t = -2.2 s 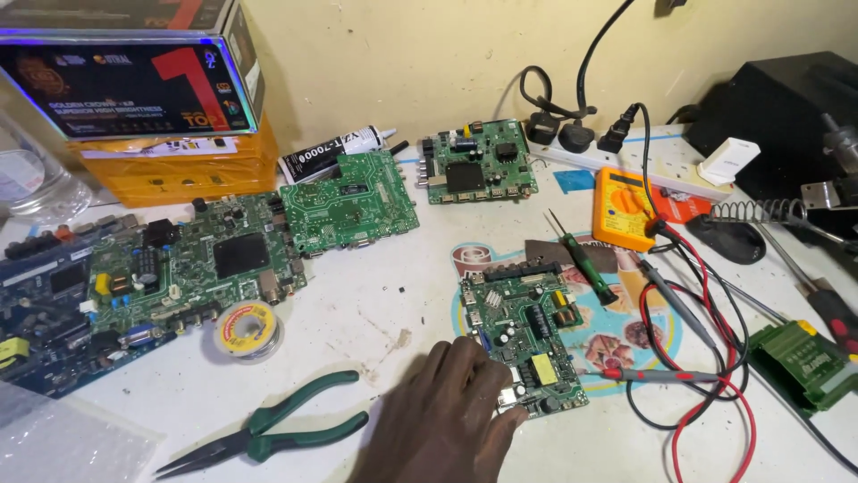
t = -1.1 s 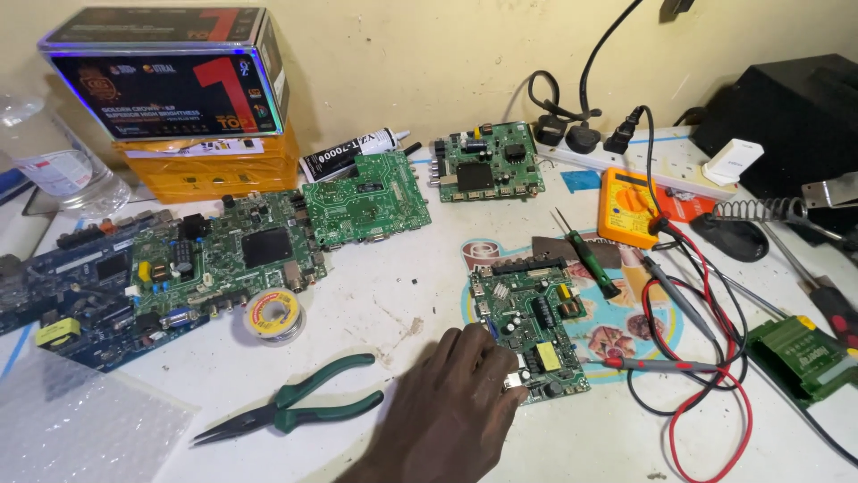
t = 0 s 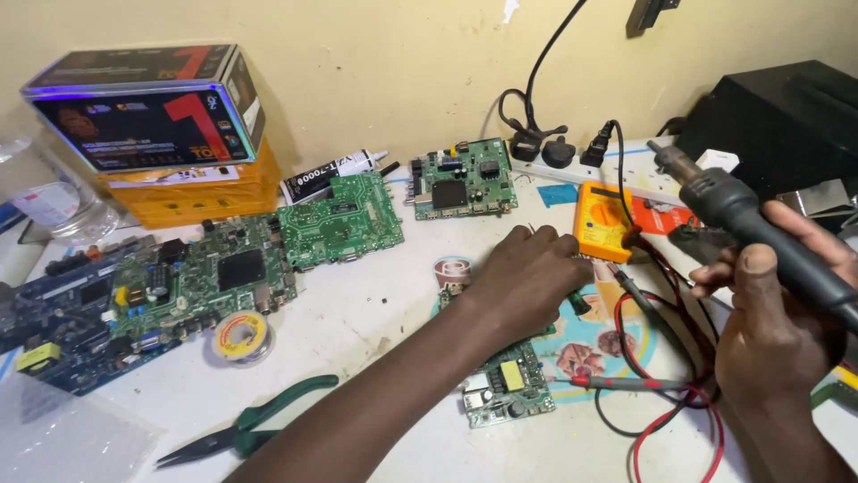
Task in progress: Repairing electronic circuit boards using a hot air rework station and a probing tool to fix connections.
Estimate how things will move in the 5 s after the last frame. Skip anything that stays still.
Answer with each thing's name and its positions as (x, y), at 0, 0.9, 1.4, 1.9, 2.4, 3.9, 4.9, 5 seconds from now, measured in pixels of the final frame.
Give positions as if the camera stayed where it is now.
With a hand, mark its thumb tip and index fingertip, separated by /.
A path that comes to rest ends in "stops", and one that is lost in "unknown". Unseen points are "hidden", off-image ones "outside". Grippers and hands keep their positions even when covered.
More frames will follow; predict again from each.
green-handled precision screwdriver: (574, 294) (401, 243) (435, 251) (440, 254) (442, 254) stops
black hot air rework gun: (764, 235) (722, 234) (712, 246) (703, 249) (698, 249) (667, 269) (632, 323) (633, 323)
left hand: (539, 287)/(583, 280) (412, 252)/(403, 230) (443, 268)/(425, 210) (446, 272)/(432, 213) (448, 273)/(434, 214) (453, 273)/(447, 219) stops
right hand: (756, 242)/(780, 206) (787, 246)/(752, 221) (774, 271)/(746, 239) (768, 272)/(742, 236) (763, 276)/(738, 236) (749, 287)/(706, 254) (666, 307)/(632, 303) (660, 308)/(629, 306)

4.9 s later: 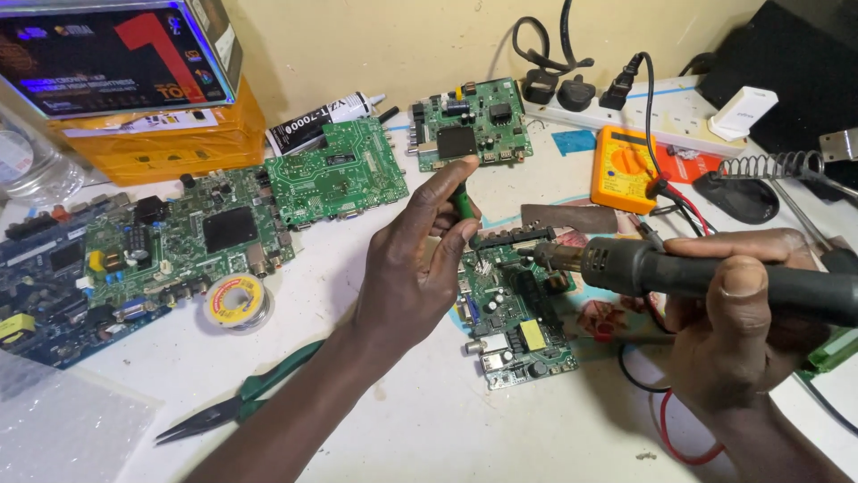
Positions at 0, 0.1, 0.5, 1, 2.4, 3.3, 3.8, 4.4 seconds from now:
black hot air rework gun: (684, 275) (684, 276) (665, 281) (659, 252) (629, 257) stops
right hand: (734, 256)/(679, 253) (724, 257)/(675, 257) (700, 256)/(657, 257) (697, 218)/(648, 232) (657, 227)/(625, 244) (650, 229)/(615, 242) (657, 222)/(621, 235) (656, 225)/(623, 237)

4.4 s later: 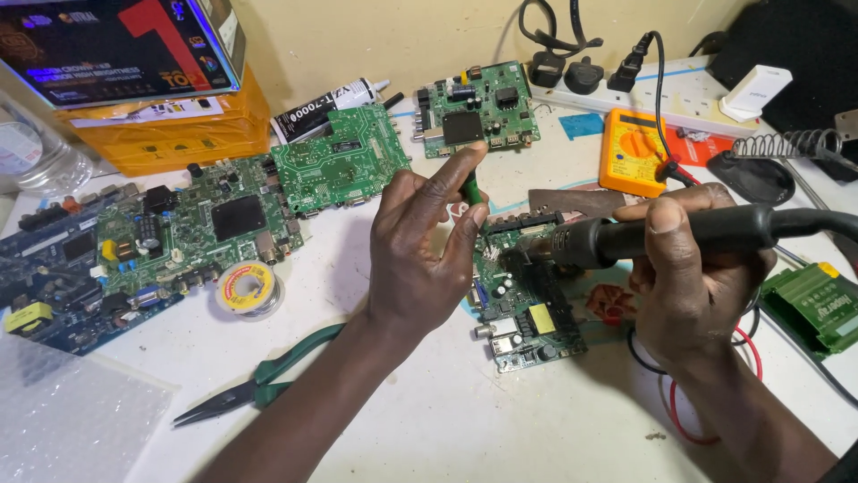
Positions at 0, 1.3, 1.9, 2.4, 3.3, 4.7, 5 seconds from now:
black hot air rework gun: (641, 237) (637, 245) (641, 242) (620, 258) (624, 259) (634, 246) (634, 238)
right hand: (667, 206)/(633, 220) (664, 213)/(628, 226) (672, 207)/(636, 221) (642, 240)/(612, 239) (648, 239)/(618, 239) (659, 215)/(631, 226) (665, 203)/(629, 216)

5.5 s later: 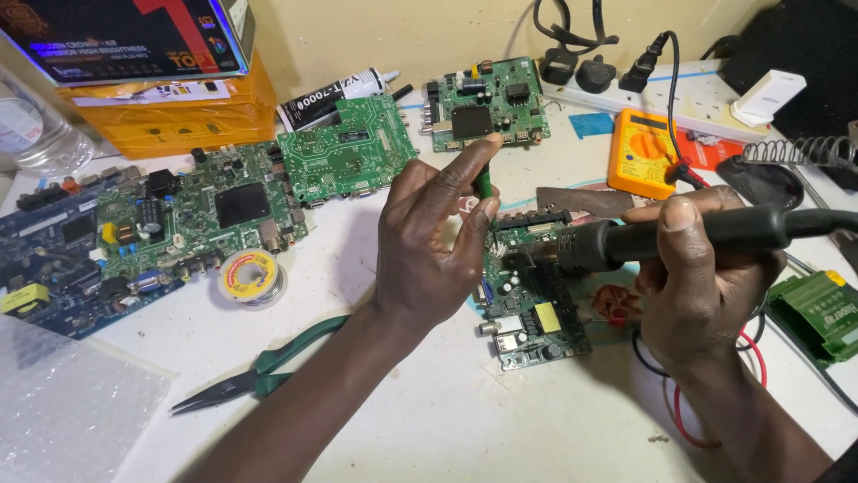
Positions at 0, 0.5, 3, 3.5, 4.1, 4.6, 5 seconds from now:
black hot air rework gun: (648, 240) (651, 238) outside (650, 77) (586, 109) (577, 115) (580, 118)
right hand: (682, 204)/(643, 222) (686, 204)/(646, 222) outside (649, 56)/(679, 38) (570, 107)/(589, 106) (558, 113)/(576, 111) (561, 110)/(574, 108)

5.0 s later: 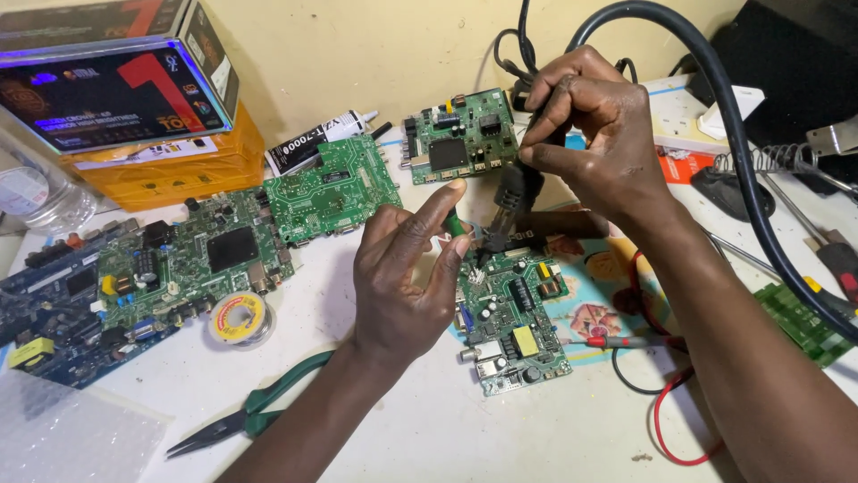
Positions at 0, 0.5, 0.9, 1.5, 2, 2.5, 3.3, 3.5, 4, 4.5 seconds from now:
black hot air rework gun: (535, 152) (537, 151) (532, 151) (530, 153) (540, 149) (528, 151) (522, 153) (516, 154) (540, 153) (530, 159)
right hand: (518, 146)/(528, 144) (523, 148)/(529, 144) (516, 145)/(527, 144) (515, 147)/(526, 145) (527, 146)/(534, 144) (515, 146)/(522, 145) (507, 142)/(514, 145) (502, 148)/(508, 149) (525, 140)/(535, 140) (512, 144)/(524, 149)

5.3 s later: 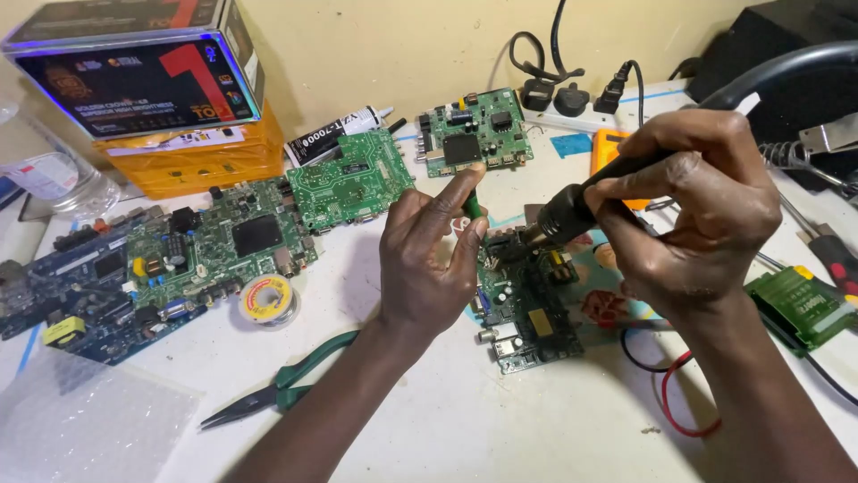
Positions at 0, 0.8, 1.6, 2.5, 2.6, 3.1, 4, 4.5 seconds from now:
black hot air rework gun: (593, 195) (581, 211) (563, 219) (581, 210) (582, 210) (571, 219) (558, 223) (570, 223)
right hand: (604, 183)/(613, 193) (586, 201)/(592, 217) (573, 220)/(556, 227) (588, 206)/(581, 215) (587, 205)/(582, 214) (580, 215)/(570, 224) (565, 216)/(555, 231) (582, 217)/(574, 230)

